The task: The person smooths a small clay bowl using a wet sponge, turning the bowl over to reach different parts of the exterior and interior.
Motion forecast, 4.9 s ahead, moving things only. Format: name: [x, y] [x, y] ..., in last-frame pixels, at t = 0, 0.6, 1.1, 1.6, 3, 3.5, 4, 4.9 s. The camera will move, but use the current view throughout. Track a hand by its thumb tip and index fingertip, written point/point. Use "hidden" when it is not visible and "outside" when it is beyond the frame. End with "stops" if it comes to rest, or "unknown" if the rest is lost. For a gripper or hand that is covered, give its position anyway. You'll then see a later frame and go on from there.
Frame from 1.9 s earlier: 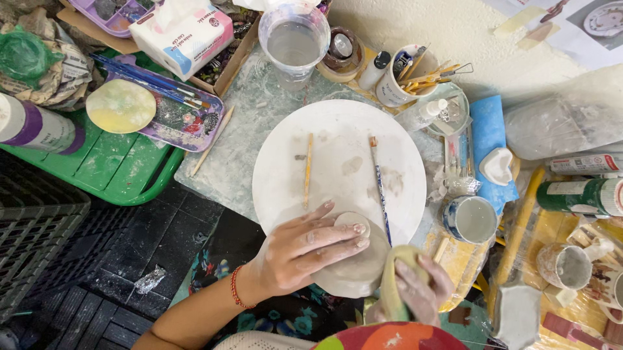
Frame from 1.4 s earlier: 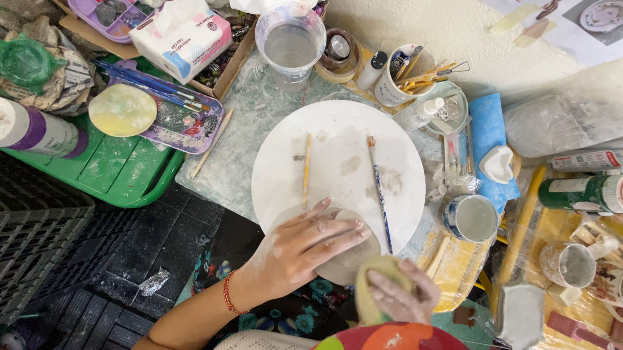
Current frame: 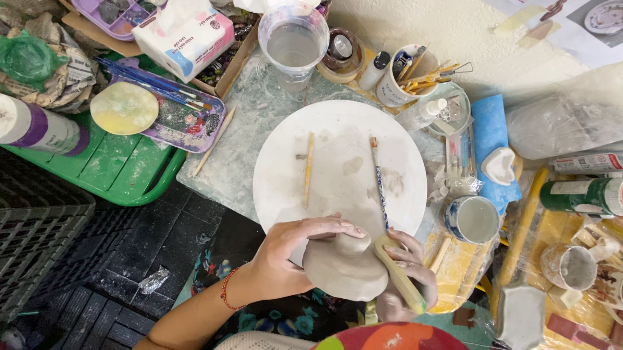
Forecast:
small grey clay bowl: [346, 264] [342, 248] [350, 246] [349, 244] [344, 250] [353, 247] [351, 251] [352, 252]
round yellow sponge with green patch: [400, 274] [397, 289] [372, 292] [370, 287] [403, 279] [381, 284] [403, 267] [398, 282]
left hand: [334, 271]/[347, 225] [340, 251]/[342, 216] [341, 261]/[362, 242] [344, 264]/[360, 225] [348, 263]/[353, 234] [341, 264]/[363, 237] [334, 266]/[365, 241] [330, 263]/[370, 246]
right hand: [386, 292]/[399, 264] [384, 306]/[400, 273] [383, 301]/[383, 286] [360, 296]/[361, 278] [374, 291]/[391, 277] [360, 279]/[368, 269] [394, 270]/[408, 251] [385, 275]/[391, 262]

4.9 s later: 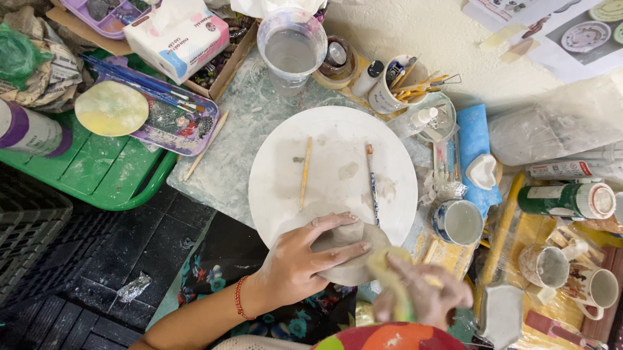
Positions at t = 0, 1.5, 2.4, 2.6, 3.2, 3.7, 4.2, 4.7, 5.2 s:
small grey clay bowl: [350, 253] [347, 254] [347, 262] [349, 259] [357, 280] [350, 258] [346, 260] [347, 268] [336, 255]
round yellow sponge with green patch: [392, 282] [416, 287] [398, 291] [358, 311] [407, 281] [372, 305] [399, 264] [416, 275] [392, 282]
left hand: [327, 264]/[369, 247] [339, 265]/[359, 253] [339, 276]/[359, 267] [343, 274]/[360, 265] [347, 292]/[361, 288] [345, 272]/[357, 265] [335, 266]/[358, 262] [348, 276]/[339, 254] [347, 268]/[348, 243]
right hand: [379, 275]/[386, 262] [396, 279]/[409, 276] [391, 290]/[394, 273] [355, 313]/[360, 295] [409, 295]/[411, 278] [365, 305]/[376, 292] [405, 268]/[395, 251] [423, 304]/[422, 277] [369, 296]/[377, 292]

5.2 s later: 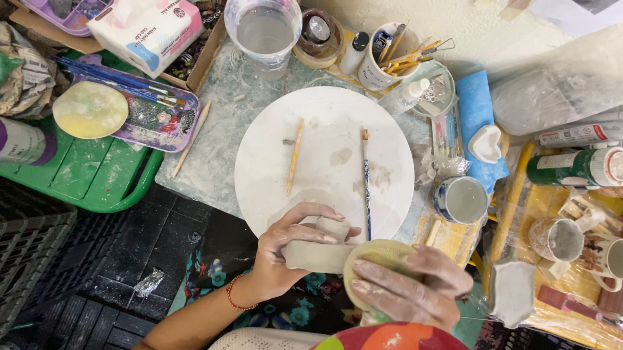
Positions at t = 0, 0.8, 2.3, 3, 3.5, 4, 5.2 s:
small grey clay bowl: [321, 252] [329, 238] [325, 231] [323, 218] [323, 213] [323, 212] [336, 233]
round yellow sponge with green patch: [382, 277] [412, 241] [376, 226] [383, 264] [366, 254] [361, 264] [390, 237]
left hand: [335, 264]/[332, 238] [324, 237]/[333, 212] [329, 225]/[334, 204] [318, 214]/[319, 198] [308, 208]/[318, 190] [314, 210]/[316, 188] [305, 209]/[330, 202]
right hand: [358, 292]/[365, 288] [412, 261]/[406, 236] [348, 252]/[358, 229] [353, 283]/[359, 261] [342, 260]/[352, 240] [335, 270]/[352, 255] [371, 249]/[387, 236]

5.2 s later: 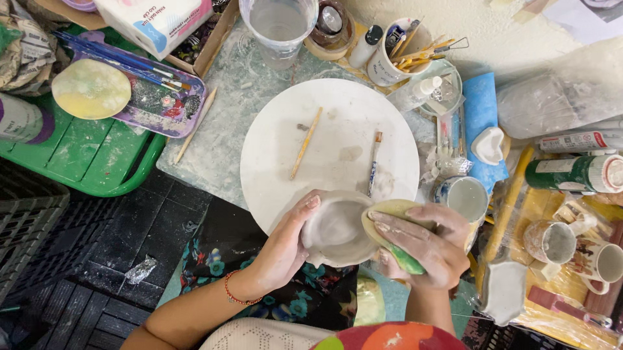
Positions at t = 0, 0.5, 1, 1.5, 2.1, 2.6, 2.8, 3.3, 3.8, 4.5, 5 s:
small grey clay bowl: [340, 228] [328, 204] [344, 227] [340, 211] [344, 229] [338, 245] [341, 238] [338, 214] [342, 212] [340, 215] [339, 230]
round yellow sponge with green patch: [397, 234] [352, 266] [399, 232] [379, 253] [394, 252] [373, 230] [390, 234] [375, 273] [313, 262] [324, 259] [350, 231]
left hand: [310, 202]/[334, 196] [278, 191]/[313, 178] [314, 202]/[340, 197] [298, 192]/[326, 186] [317, 200]/[337, 201] [327, 213]/[349, 224] [324, 207]/[344, 210] [292, 189]/[324, 187] [297, 195]/[332, 189] [302, 190]/[343, 178] [315, 200]/[356, 196]
right hand: [377, 245]/[394, 233] [335, 277]/[347, 263] [374, 242]/[390, 227] [355, 256]/[365, 245] [367, 257]/[387, 248] [350, 250]/[356, 231] [374, 247]/[379, 232] [365, 280]/[372, 266] [297, 270]/[304, 256] [308, 271]/[309, 258] [323, 247]/[334, 232]

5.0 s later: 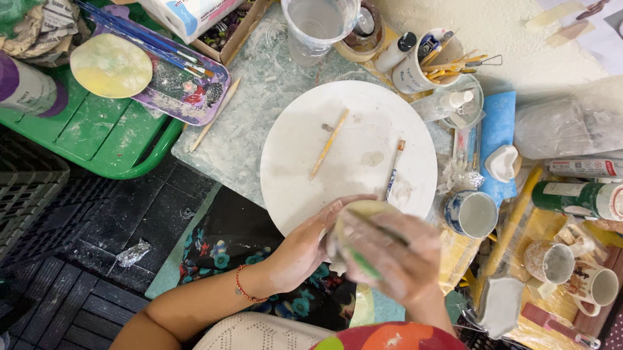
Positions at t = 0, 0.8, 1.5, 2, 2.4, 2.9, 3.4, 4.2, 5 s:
small grey clay bowl: [354, 233] [363, 222] [350, 210] [352, 226] [350, 231] [356, 228] [363, 218] [359, 224] [364, 235]
round yellow sponge with green patch: [368, 236] [353, 244] [401, 246] [381, 270] [373, 284] [341, 261] [346, 254] [405, 229] [421, 235]
left hand: [334, 202]/[373, 201] [333, 199]/[366, 198] [307, 186]/[345, 173] [309, 189]/[346, 197] [313, 190]/[352, 203] [314, 192]/[359, 202] [327, 201]/[360, 186] [327, 199]/[361, 187] [338, 209]/[367, 203]
right hand: [338, 250]/[353, 236] [332, 249]/[345, 238] [392, 241]/[401, 229] [364, 281]/[379, 266] [355, 295]/[368, 282] [319, 266]/[332, 255] [320, 258]/[330, 247] [384, 227]/[401, 219] [401, 237]/[418, 227]

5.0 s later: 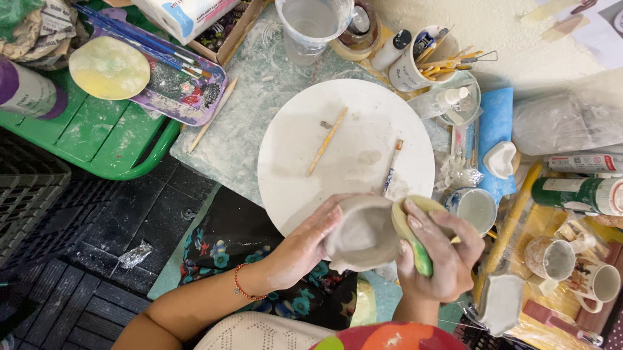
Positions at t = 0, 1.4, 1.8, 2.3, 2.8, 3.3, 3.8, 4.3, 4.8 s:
small grey clay bowl: [362, 232] [351, 196] [353, 198] [356, 201] [367, 212] [372, 242] [376, 257] [372, 242] [364, 218]
round yellow sponge with green patch: [419, 231] [390, 279] [401, 260] [408, 255] [394, 268] [431, 220] [413, 221] [431, 241] [430, 279]
left hand: [336, 207]/[365, 200] [303, 186]/[339, 171] [307, 180]/[346, 171] [309, 182]/[351, 174] [320, 190]/[361, 186] [333, 213]/[365, 207] [350, 226]/[371, 221] [342, 210]/[368, 208] [329, 197]/[350, 188]
right hand: [399, 234]/[416, 224] [361, 278]/[384, 269] [381, 262]/[396, 259] [385, 265]/[400, 262] [367, 271]/[384, 267] [431, 236]/[432, 214] [426, 241]/[405, 218] [440, 261]/[435, 232] [444, 293]/[442, 270]

